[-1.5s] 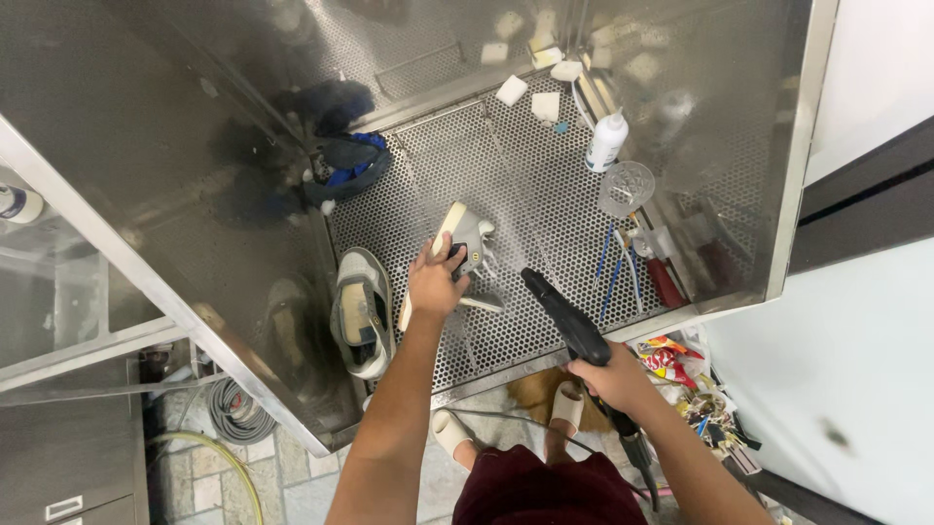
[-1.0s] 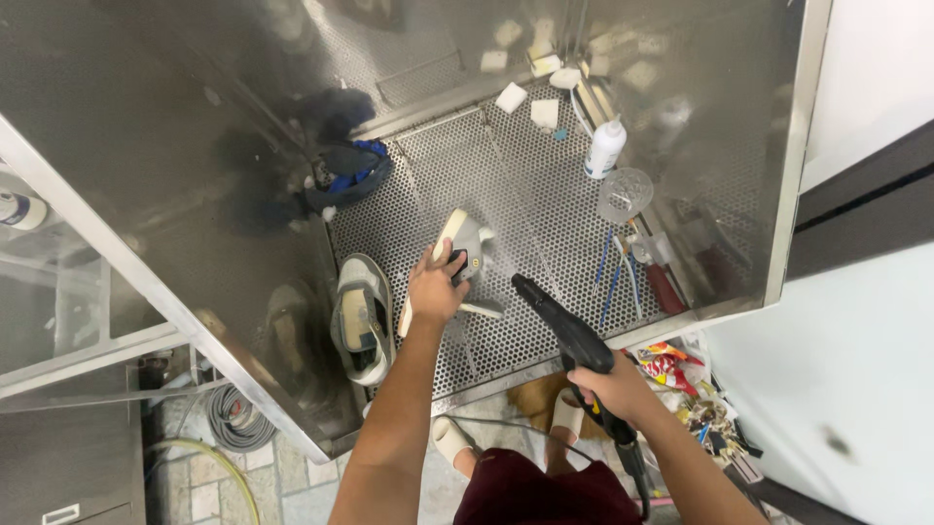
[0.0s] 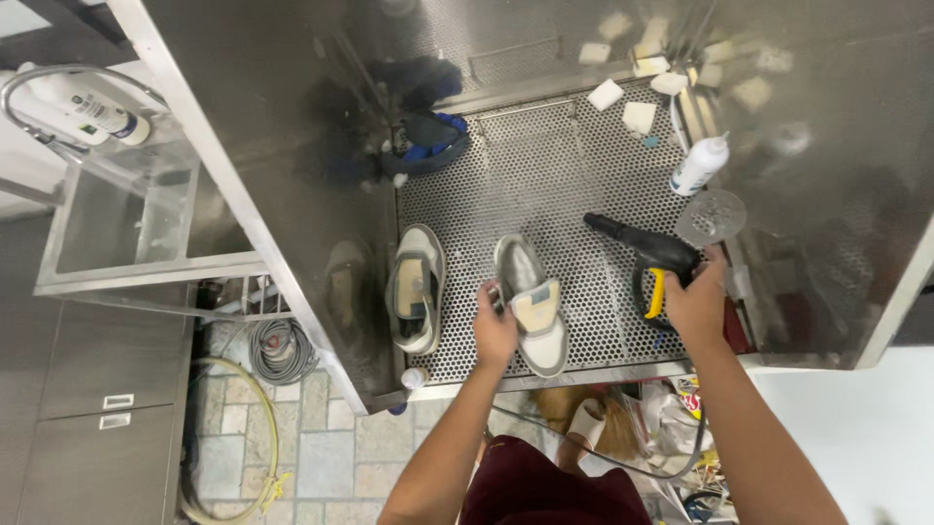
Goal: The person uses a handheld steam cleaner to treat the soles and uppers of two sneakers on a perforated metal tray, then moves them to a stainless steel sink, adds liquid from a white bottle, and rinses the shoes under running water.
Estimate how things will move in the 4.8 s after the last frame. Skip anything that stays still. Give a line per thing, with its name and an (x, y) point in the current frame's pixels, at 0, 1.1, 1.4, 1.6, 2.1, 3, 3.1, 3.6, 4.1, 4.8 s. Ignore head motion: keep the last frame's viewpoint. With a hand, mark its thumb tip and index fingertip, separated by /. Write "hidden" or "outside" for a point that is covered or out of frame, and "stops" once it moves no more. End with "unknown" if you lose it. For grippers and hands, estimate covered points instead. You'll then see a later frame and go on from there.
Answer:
grey and white sneaker: (531, 305) (523, 296) (530, 296) (531, 298) (535, 309) (562, 308) (562, 310) (462, 384) (479, 352) (511, 521)
grey and white sneaker: (416, 289) (416, 289) (416, 289) (416, 289) (409, 299) (437, 315) (434, 317) (470, 301) (496, 302) (507, 474)
black steam gun with yellow trigger: (664, 252) (638, 243) stops
left hand: (506, 304)/(492, 282) (522, 328)/(517, 314) (526, 324)/(520, 317) (530, 326)/(521, 318) (446, 355)/(429, 344) (460, 372)/(453, 351) (463, 358)/(448, 335) (529, 312)/(525, 298) (503, 374)/(501, 372) outside
right hand: (662, 270)/(705, 244) (512, 322)/(536, 277) (531, 296)/(539, 269) (527, 293)/(539, 267) (530, 323)/(530, 296) (581, 340)/(579, 318) (596, 340)/(579, 323) (521, 403)/(517, 390) (526, 362)/(520, 315) outside/(532, 519)

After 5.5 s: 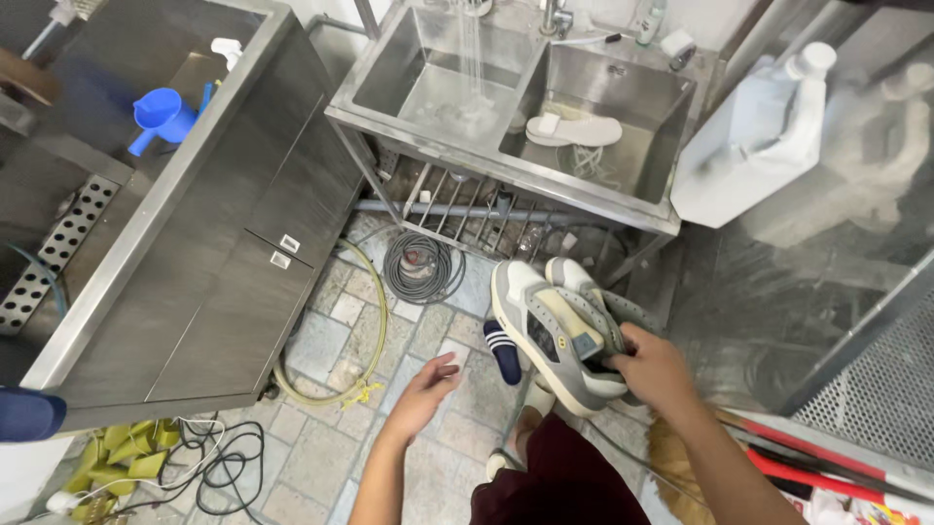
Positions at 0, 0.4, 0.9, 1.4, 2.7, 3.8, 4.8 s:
grey and white sneaker: (552, 335) (552, 177) (531, 158) (541, 139) (559, 125) stops
grey and white sneaker: (601, 309) (608, 176) (580, 175) (587, 144) hidden (611, 130) (611, 130)
translucent white plastic jug: (749, 146) (749, 146) (749, 146) (749, 146) hidden (736, 151) (493, 61)
white screw cap: (817, 57) (817, 57) (817, 57) (817, 57) hidden (791, 93) outside
left hand: (453, 380)/(452, 357) (373, 332)/(374, 333) (503, 221)/(502, 213) (535, 193)/(531, 199) (368, 75)/(375, 87) (526, 68)/(533, 82) outside
right hand: (607, 359)/(610, 343) (582, 219)/(599, 204) (547, 207)/(574, 202) (570, 181)/(582, 177) outside (759, 122)/(768, 124) (495, 41)/(505, 33)

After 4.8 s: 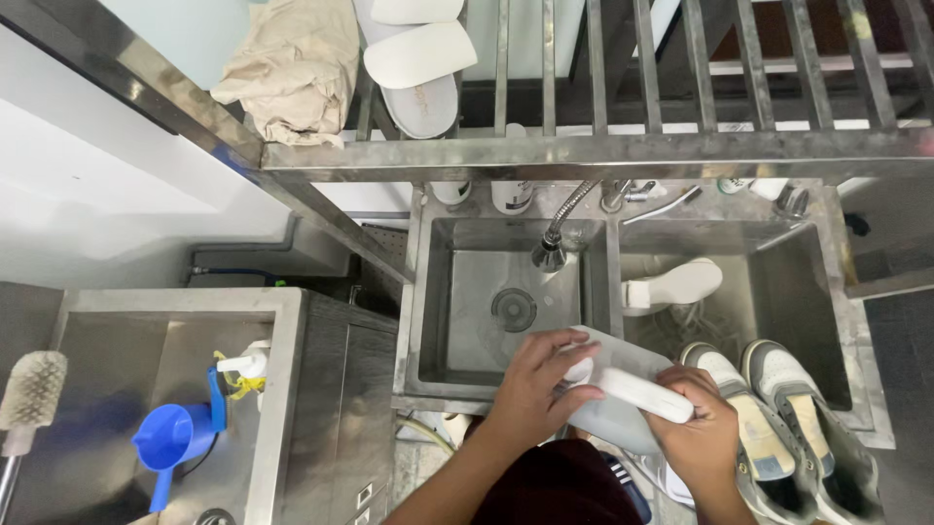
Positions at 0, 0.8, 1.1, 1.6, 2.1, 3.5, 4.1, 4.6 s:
white screw cap: (575, 366) (590, 362) (579, 358) (591, 365) (527, 322) (404, 413) (401, 425) (408, 417)
left hand: (598, 392)/(596, 345) (613, 395)/(602, 343) (611, 353)/(570, 342) (597, 402)/(624, 367) (512, 303)/(536, 315) (376, 404)/(401, 403) (367, 419)/(398, 419) (376, 405)/(405, 408)
right hand: (642, 404)/(655, 395) (665, 418)/(679, 395) (658, 414)/(671, 402) (653, 419)/(666, 402) (659, 430)/(679, 423) (527, 335)/(547, 321) (514, 332)/(531, 318) (519, 336)/(539, 322)

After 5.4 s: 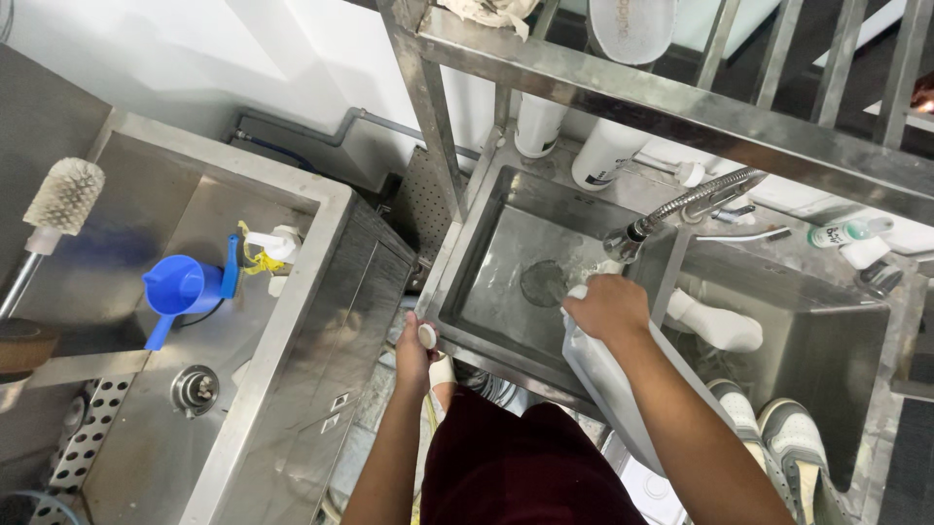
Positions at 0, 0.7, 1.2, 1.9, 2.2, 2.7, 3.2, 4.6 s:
translucent white plastic jug: (628, 386) (640, 407) (625, 387) (662, 415) (662, 405) (663, 400) (644, 390) (653, 404)
white screw cap: (426, 335) (438, 327) (428, 330) (470, 318) (483, 309) (470, 313) (443, 306) (467, 295)
left hand: (406, 312)/(431, 325) (423, 303)/(445, 319) (413, 311)/(436, 320) (461, 291)/(482, 317) (477, 284)/(496, 315) (459, 285)/(481, 315) (431, 286)/(451, 303) (461, 286)/(468, 296)
right hand: (569, 300)/(591, 296) (596, 342)/(618, 339) (552, 314)/(572, 304) (634, 320)/(658, 323) (639, 306)/(661, 312) (631, 314)/(649, 311) (567, 323)/(584, 304) (587, 323)/(609, 312)

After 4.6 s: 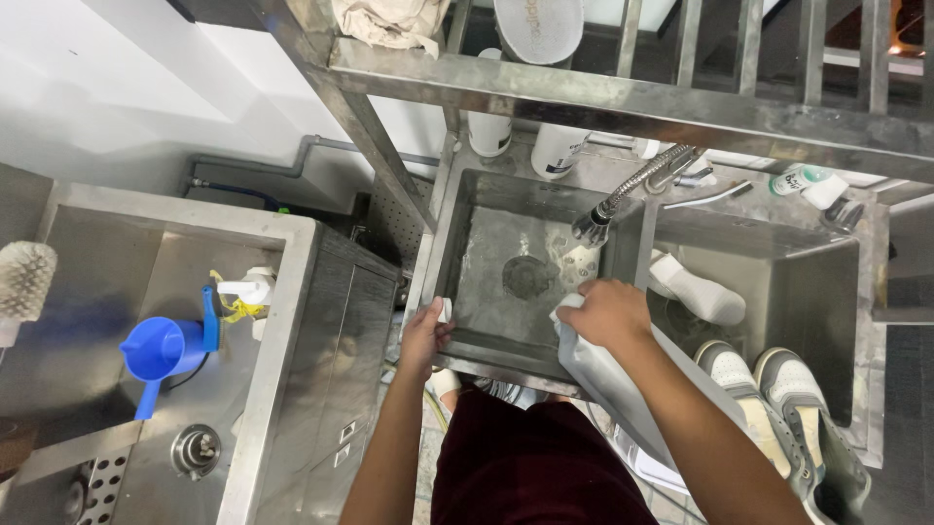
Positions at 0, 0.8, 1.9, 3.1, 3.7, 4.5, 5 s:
translucent white plastic jug: (639, 382) (634, 400) (637, 356) (579, 331) (627, 343) outside (920, 451)
white screw cap: (444, 309) (568, 307) (675, 281) (638, 281) (769, 308) outside hidden
left hand: (435, 303)/(445, 310) (561, 320)/(564, 294) (677, 293)/(658, 262) (613, 295)/(603, 267) (720, 331)/(767, 283) (706, 346)/(706, 334) (492, 319)/(482, 304)
right hand: (561, 316)/(581, 300) (598, 354)/(611, 336) (715, 369)/(725, 354) (635, 373)/(654, 365) (777, 401)/(796, 390) outside unknown

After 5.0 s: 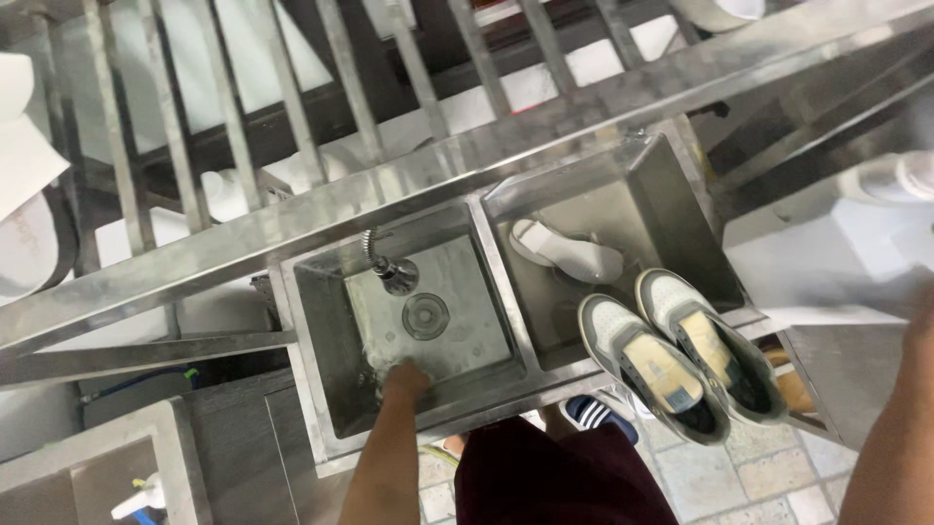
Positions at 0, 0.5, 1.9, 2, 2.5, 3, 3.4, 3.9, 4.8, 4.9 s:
grey and white sneaker: (652, 370) (652, 370) (656, 372) (646, 379) (596, 371) (396, 340) (412, 323) (420, 324) (390, 339) (379, 331)
grey and white sneaker: (709, 347) (709, 347) (709, 347) (709, 347) (709, 347) (709, 347) (709, 347) (697, 332) (415, 337) (412, 320)
translucent white plastic jug: (860, 274) (836, 266) stops
left hand: (427, 370)/(415, 360) (419, 357)/(401, 351) (450, 347)/(442, 352) (469, 350)/(462, 355) (503, 341)/(497, 337) (367, 357)/(363, 349) (420, 345)/(381, 333) (418, 331)/(386, 300) (380, 347)/(368, 345) (379, 344)/(360, 344)

